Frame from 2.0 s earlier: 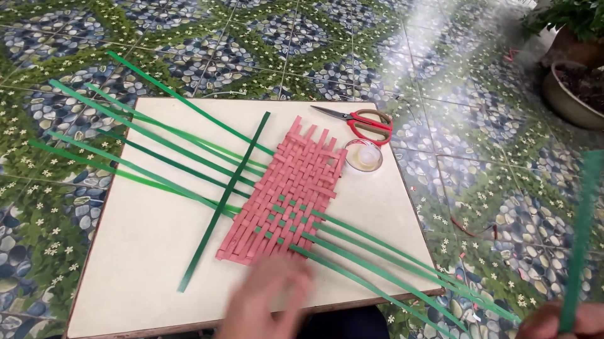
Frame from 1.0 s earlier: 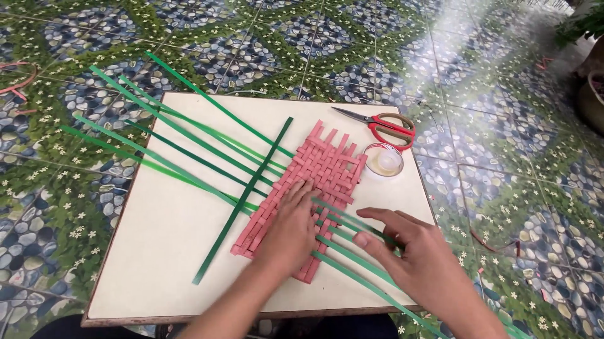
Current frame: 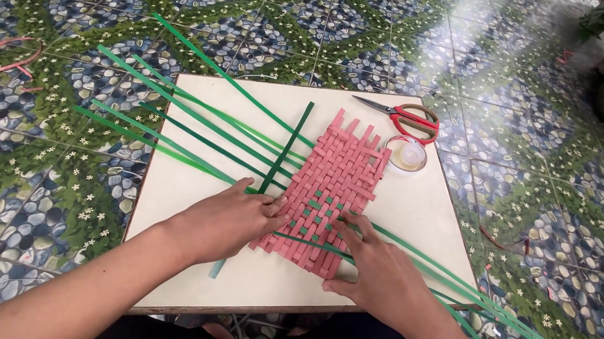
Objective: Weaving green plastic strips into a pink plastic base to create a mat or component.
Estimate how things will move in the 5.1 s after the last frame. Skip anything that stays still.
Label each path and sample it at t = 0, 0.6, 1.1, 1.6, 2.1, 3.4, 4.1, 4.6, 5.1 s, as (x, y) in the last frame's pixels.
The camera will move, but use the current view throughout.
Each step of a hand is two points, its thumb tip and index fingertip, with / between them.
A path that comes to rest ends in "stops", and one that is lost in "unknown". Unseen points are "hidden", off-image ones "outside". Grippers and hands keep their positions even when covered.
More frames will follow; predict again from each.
long dark green plastic strip: (387, 271) (387, 271) (387, 271) (387, 271) (387, 271) (387, 271) (412, 247) (487, 270) (491, 256)
left hand: (240, 227)/(285, 222) (249, 235)/(288, 219) (254, 234)/(288, 218) (253, 235)/(287, 219) (247, 226)/(286, 217) (253, 231)/(287, 220) (254, 225)/(270, 231) (362, 218)/(358, 187) (363, 227)/(353, 187)
right hand: (323, 289)/(334, 225) (325, 277)/(334, 223) (321, 272)/(334, 230) (321, 274)/(335, 227) (329, 269)/(335, 224) (313, 276)/(325, 240) (383, 218)/(376, 229) (429, 237)/(407, 219) (420, 231)/(403, 221)

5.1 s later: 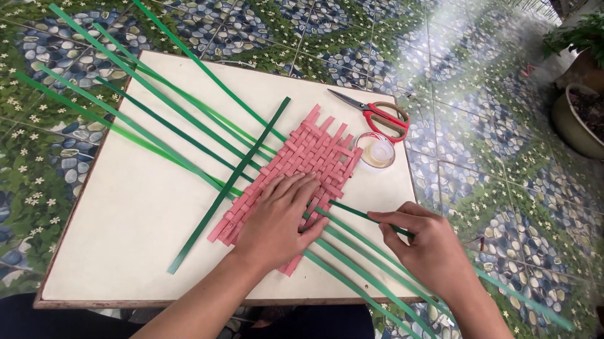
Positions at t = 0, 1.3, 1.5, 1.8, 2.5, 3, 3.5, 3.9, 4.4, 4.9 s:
long dark green plastic strip: (442, 250) (414, 253) (414, 255) (410, 254) (410, 268) (410, 232) (431, 258) (437, 261) (443, 255) (403, 281)
left hand: (327, 220)/(320, 180) (327, 221)/(323, 202) (328, 222)/(323, 202) (327, 222)/(322, 203) (328, 225)/(322, 198) (326, 224)/(319, 199) (325, 224)/(319, 201) (325, 225)/(317, 197) (323, 229)/(313, 206) (321, 225)/(314, 200)
right hand: (382, 225)/(367, 215) (348, 213)/(339, 207) (349, 216)/(339, 211) (342, 220)/(330, 212) (341, 219)/(334, 194) (354, 216)/(346, 202) (367, 214)/(362, 198) (350, 216)/(346, 215) (343, 206)/(342, 211) (336, 208)/(341, 216)

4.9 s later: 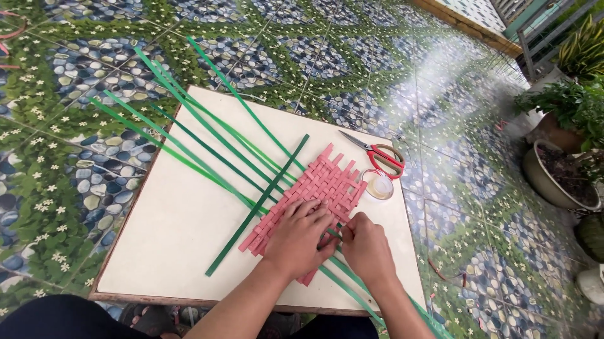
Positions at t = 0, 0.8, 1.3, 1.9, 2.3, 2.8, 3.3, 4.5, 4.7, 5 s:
long dark green plastic strip: (404, 294) (416, 281) (408, 281) (418, 273) (412, 288) (403, 278) (343, 229) (409, 289) (402, 282) (395, 274)
right hand: (350, 229)/(354, 236) (346, 227)/(349, 226) (354, 232)/(363, 244) (356, 234)/(360, 239) (356, 230)/(362, 242) (355, 231)/(362, 243) (350, 230)/(360, 239) (356, 230)/(363, 243) (356, 230)/(362, 240) (351, 228)/(356, 237)

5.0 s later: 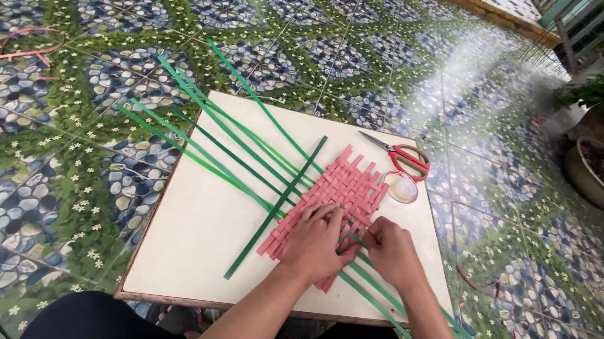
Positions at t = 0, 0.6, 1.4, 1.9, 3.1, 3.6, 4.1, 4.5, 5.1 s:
long dark green plastic strip: (415, 286) (432, 286) (446, 297) (434, 277) hidden hidden (378, 236) (435, 267) (430, 268)
left hand: (360, 249)/(344, 220) (363, 253)/(343, 198) (364, 253)/(347, 198) (359, 251)/(355, 211) (342, 212)/(344, 219) (342, 213)/(335, 217) (359, 244)/(340, 218) (366, 246)/(347, 204) (363, 250)/(345, 204)
right hand: (369, 236)/(374, 246) (383, 254)/(383, 250) (384, 254)/(384, 254) (382, 248)/(382, 247) unknown

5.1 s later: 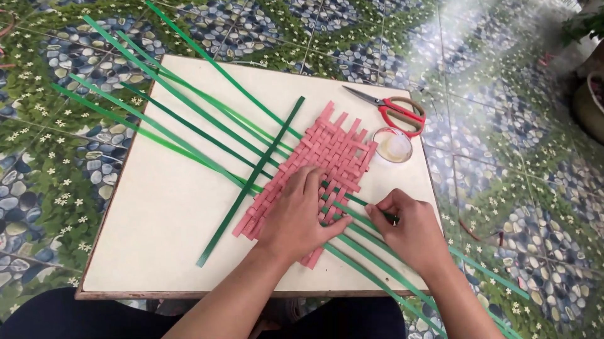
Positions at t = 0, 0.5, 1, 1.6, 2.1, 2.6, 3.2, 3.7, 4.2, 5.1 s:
long dark green plastic strip: (427, 235) (441, 243) (451, 249) (450, 251) (446, 251) (446, 245) (440, 244) (432, 241) (443, 245) (418, 234)
left hand: (348, 223)/(325, 174) (317, 182)/(318, 180) (326, 163)/(326, 166) (340, 172)/(333, 169) (339, 171)/(336, 169) (339, 174)/(342, 168) (336, 161)/(335, 161) (336, 167)/(338, 165) (341, 170)/(340, 161) (330, 182)/(323, 163)

